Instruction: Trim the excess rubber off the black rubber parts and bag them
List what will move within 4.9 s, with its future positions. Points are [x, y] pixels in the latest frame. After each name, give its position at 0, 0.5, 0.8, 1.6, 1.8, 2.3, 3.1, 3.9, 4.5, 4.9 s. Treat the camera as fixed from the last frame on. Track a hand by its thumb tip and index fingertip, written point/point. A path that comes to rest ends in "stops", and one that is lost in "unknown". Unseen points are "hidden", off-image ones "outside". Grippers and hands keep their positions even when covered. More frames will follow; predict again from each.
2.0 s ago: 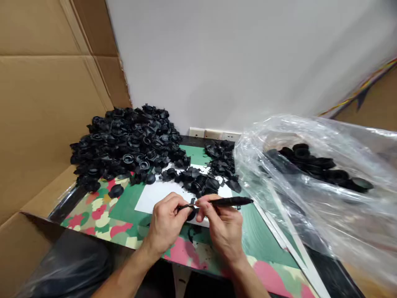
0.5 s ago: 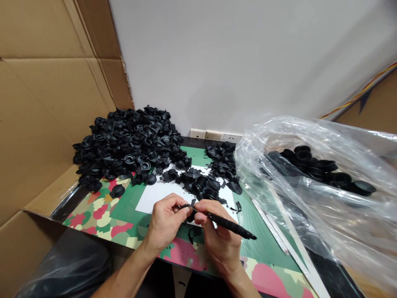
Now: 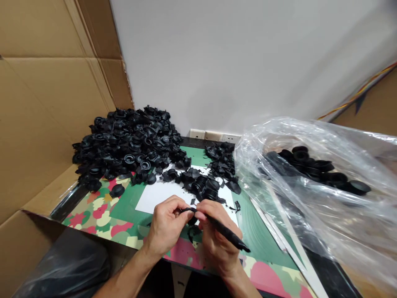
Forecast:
black pen-shaped trimming knife: [226, 232] [218, 203] [201, 210] [213, 202] [219, 202] [198, 204] [205, 199] [207, 200] [208, 215] [211, 237]
round black rubber cap: [190, 215] [186, 218] [185, 220] [186, 212] [180, 209] [181, 210] [184, 205] [185, 206] [185, 221] [182, 243]
left hand: [191, 211]/[189, 214] [188, 215]/[185, 215] [190, 216]/[187, 219] [187, 217]/[185, 210] [182, 214]/[179, 204] [183, 215]/[179, 202] [184, 211]/[179, 200] [184, 210]/[177, 199] [184, 226]/[183, 209] [187, 252]/[177, 231]
right hand: [201, 213]/[198, 213] [207, 206]/[202, 206] [196, 214]/[197, 223] [209, 208]/[207, 210] [206, 204]/[206, 211] [188, 208]/[190, 215] [191, 203]/[193, 208] [192, 203]/[194, 210] [193, 220]/[194, 221] [195, 257]/[194, 247]

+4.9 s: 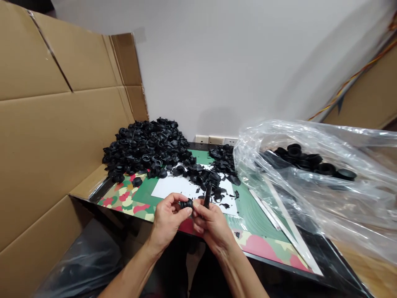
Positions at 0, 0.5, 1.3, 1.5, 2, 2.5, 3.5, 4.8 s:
black pen-shaped trimming knife: [207, 198] [209, 205] [227, 202] [213, 210] [215, 212] [225, 203] [211, 181] [226, 185]
round black rubber cap: [187, 204] [187, 210] [191, 211] [195, 214] [192, 220] [193, 204] [189, 189] [193, 189]
left hand: [190, 209]/[184, 201] [190, 214]/[186, 205] [197, 215]/[190, 206] [199, 219]/[194, 209] [196, 224]/[191, 216] [195, 205]/[194, 202] [191, 187]/[189, 187] [196, 189]/[193, 190]
right hand: [194, 202]/[196, 210] [196, 209]/[197, 215] [212, 202]/[206, 205] [201, 210]/[202, 217] [201, 217]/[204, 222] [214, 200]/[204, 205] [195, 184]/[196, 193] [204, 184]/[203, 184]

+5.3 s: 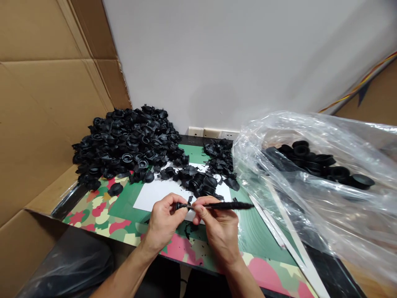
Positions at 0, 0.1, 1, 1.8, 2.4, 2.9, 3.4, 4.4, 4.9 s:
black pen-shaped trimming knife: [225, 205] [221, 198] [223, 204] [220, 198] [226, 204] [223, 206] [226, 231] [208, 196] [210, 197]
right hand: [196, 204]/[195, 206] [202, 204]/[197, 209] [197, 204]/[195, 202] [196, 203]/[194, 207] [198, 204]/[196, 203] [195, 206]/[194, 207] [195, 215]/[194, 216] [193, 204]/[194, 214] [192, 205]/[194, 214]

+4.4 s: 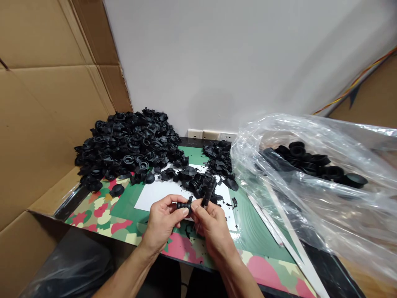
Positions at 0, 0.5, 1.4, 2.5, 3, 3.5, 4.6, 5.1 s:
black pen-shaped trimming knife: [208, 195] [209, 196] [210, 197] [208, 199] [240, 199] [372, 151] [202, 198] [201, 189]
clump of untrimmed black rubber parts: [195, 180] [195, 180] [195, 180] [195, 180] [195, 180] [195, 180] [191, 190] [186, 185]
left hand: [189, 211]/[185, 203] [188, 210]/[185, 201] [188, 212]/[185, 201] [184, 215]/[183, 198] [183, 199]/[179, 192] [168, 181]/[166, 175] [191, 193]/[193, 183] [181, 183]/[178, 178]
right hand: [193, 203]/[195, 213] [192, 204]/[194, 213] [192, 204]/[195, 213] [191, 204]/[195, 214] [217, 198]/[214, 201] [342, 159]/[346, 158] [208, 195]/[192, 185] [193, 192]/[192, 178]

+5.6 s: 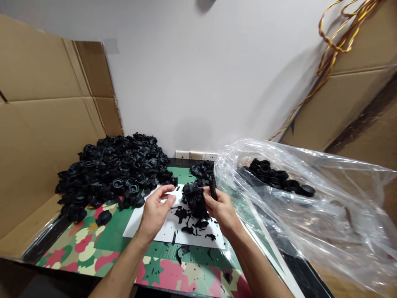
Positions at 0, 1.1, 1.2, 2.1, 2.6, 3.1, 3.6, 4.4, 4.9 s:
black pen-shaped trimming knife: [213, 190] [192, 201] [192, 199] [187, 210] [187, 209] [186, 204] [175, 188] [191, 185] [191, 207]
clump of untrimmed black rubber parts: [195, 199] [178, 202] [178, 202] [175, 212] [175, 208] [174, 208] [164, 201] [161, 208] [178, 206]
left hand: [175, 195]/[171, 188] [172, 197]/[167, 192] [175, 198]/[172, 192] [171, 209]/[170, 214] [178, 212]/[173, 217] [180, 213]/[172, 218] [166, 202]/[163, 211] [148, 204]/[149, 211] [175, 213]/[176, 207]
right hand: [203, 189]/[200, 193] [181, 205]/[183, 196] [181, 206]/[183, 193] [181, 207]/[180, 205] [181, 210]/[178, 198] [177, 206]/[179, 209] [170, 190]/[171, 195] [182, 187]/[186, 188] [184, 207]/[186, 207]

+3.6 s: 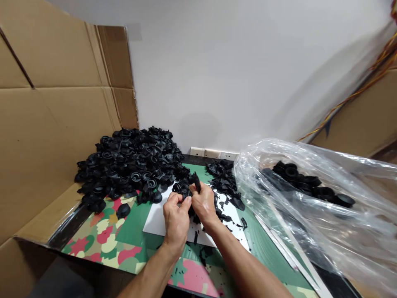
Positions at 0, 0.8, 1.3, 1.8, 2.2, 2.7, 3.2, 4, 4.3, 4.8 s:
black pen-shaped trimming knife: [197, 184] [215, 182] [215, 205] [208, 211] [207, 200] [204, 210] [198, 210] [225, 216] [215, 223] [202, 228]
clump of untrimmed black rubber parts: [186, 196] [185, 204] [202, 203] [205, 202] [201, 210] [196, 208] [194, 205] [207, 215] [213, 221] [209, 216]
round black rubber cap: hidden hidden hidden hidden hidden hidden hidden [190, 213] [203, 216] [197, 218]
left hand: [189, 198]/[185, 207] [172, 198]/[169, 205] [199, 210]/[199, 203] [204, 212]/[203, 211] [196, 204]/[198, 214] [202, 204]/[192, 212] [205, 202]/[191, 212] [196, 213]/[189, 209] [208, 216]/[202, 213] [202, 213]/[194, 212]
right hand: [193, 186]/[192, 191] [206, 183]/[207, 184] [209, 205]/[210, 205] [217, 214]/[210, 210] [211, 203]/[210, 200] [203, 212]/[201, 211] [200, 208]/[202, 207] [221, 215]/[223, 221] [209, 219]/[202, 202] [209, 213]/[207, 219]

